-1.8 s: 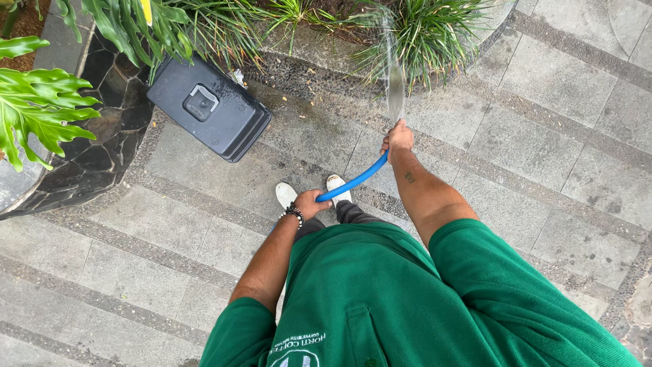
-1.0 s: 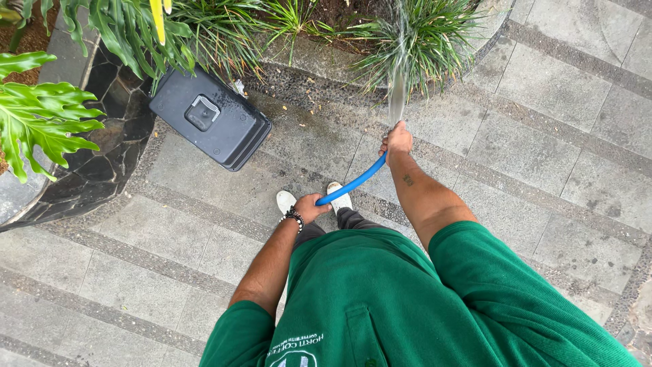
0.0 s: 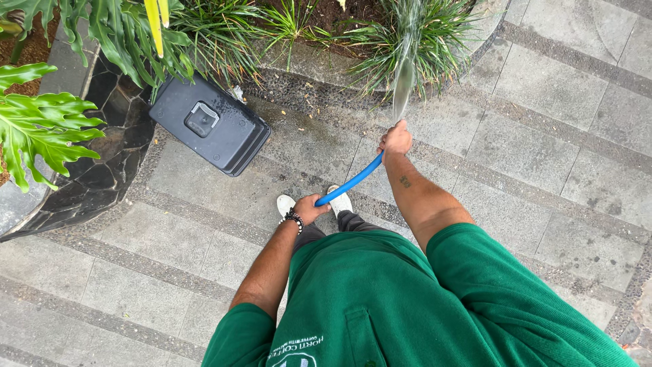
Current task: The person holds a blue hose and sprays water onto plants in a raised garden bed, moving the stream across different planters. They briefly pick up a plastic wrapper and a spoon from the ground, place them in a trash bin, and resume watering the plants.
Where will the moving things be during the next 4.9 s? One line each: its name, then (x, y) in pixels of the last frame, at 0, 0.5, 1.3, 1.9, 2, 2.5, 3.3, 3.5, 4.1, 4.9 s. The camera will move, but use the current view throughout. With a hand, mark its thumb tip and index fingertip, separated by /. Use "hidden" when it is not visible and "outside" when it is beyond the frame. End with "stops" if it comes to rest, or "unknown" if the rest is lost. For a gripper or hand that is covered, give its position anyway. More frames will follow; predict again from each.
right hand: (405, 121)/(390, 134) (400, 123)/(389, 136) (374, 116)/(368, 130) (368, 112)/(363, 125) (368, 110)/(362, 124) (368, 108)/(362, 122) (364, 105)/(359, 119) (365, 104)/(359, 118) (369, 104)/(363, 119) (370, 105)/(363, 118)

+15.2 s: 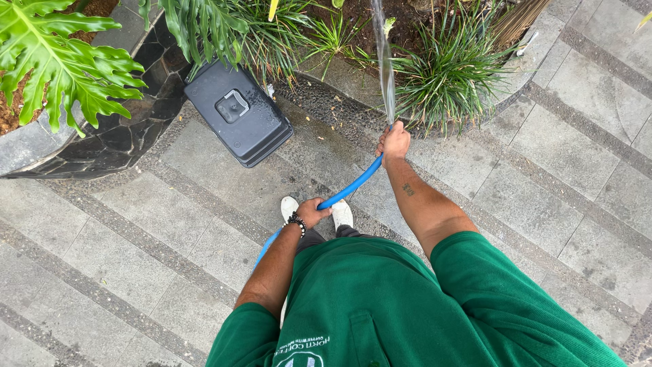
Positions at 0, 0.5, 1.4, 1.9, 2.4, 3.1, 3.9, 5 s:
right hand: (397, 123)/(388, 133) (400, 123)/(391, 134) (404, 122)/(394, 132) (405, 123)/(395, 133) (405, 123)/(395, 132) (404, 121)/(395, 130) (404, 125)/(393, 135) (402, 138)/(391, 151)

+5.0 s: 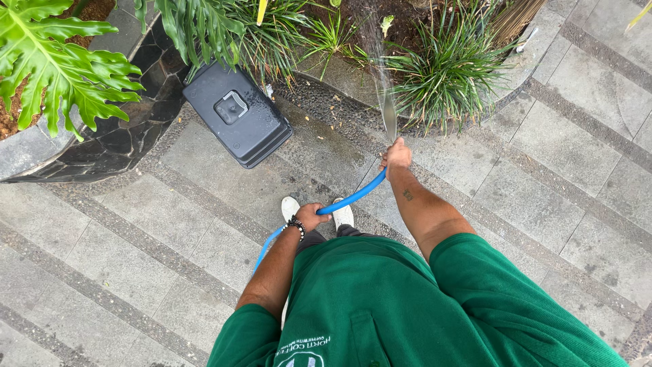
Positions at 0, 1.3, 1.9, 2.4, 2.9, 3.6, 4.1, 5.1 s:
blue garden hose: (356, 197) (358, 203) (355, 203) (352, 197) (334, 185) (281, 183) stops
left hand: (332, 218)/(326, 213) (334, 220)/(328, 215) (332, 224)/(326, 219) (330, 220)/(324, 217) (313, 208)/(305, 206) (258, 204)/(254, 201) (261, 202)/(255, 200) (262, 201)/(259, 198)
right hand: (401, 137)/(390, 150) (413, 152)/(401, 162) (393, 142)/(385, 155) (388, 131)/(379, 147) (388, 128)/(375, 139) (340, 137)/(328, 145) stops

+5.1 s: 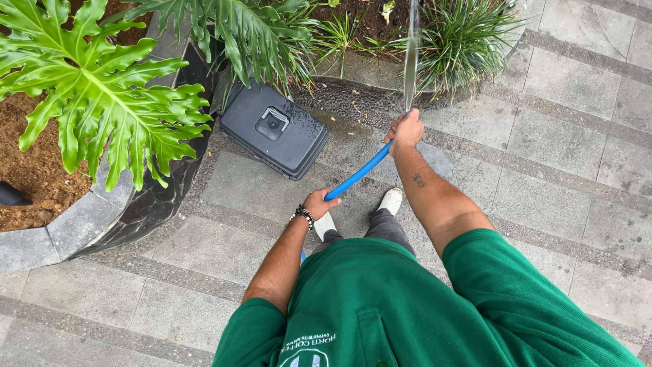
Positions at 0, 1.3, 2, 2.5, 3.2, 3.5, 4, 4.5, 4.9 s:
right hand: (412, 110)/(402, 122) (403, 102)/(394, 114) (399, 100)/(392, 112) (396, 101)/(389, 112) (394, 100)/(388, 112) (392, 102)/(386, 113) (391, 104)/(383, 116) stops

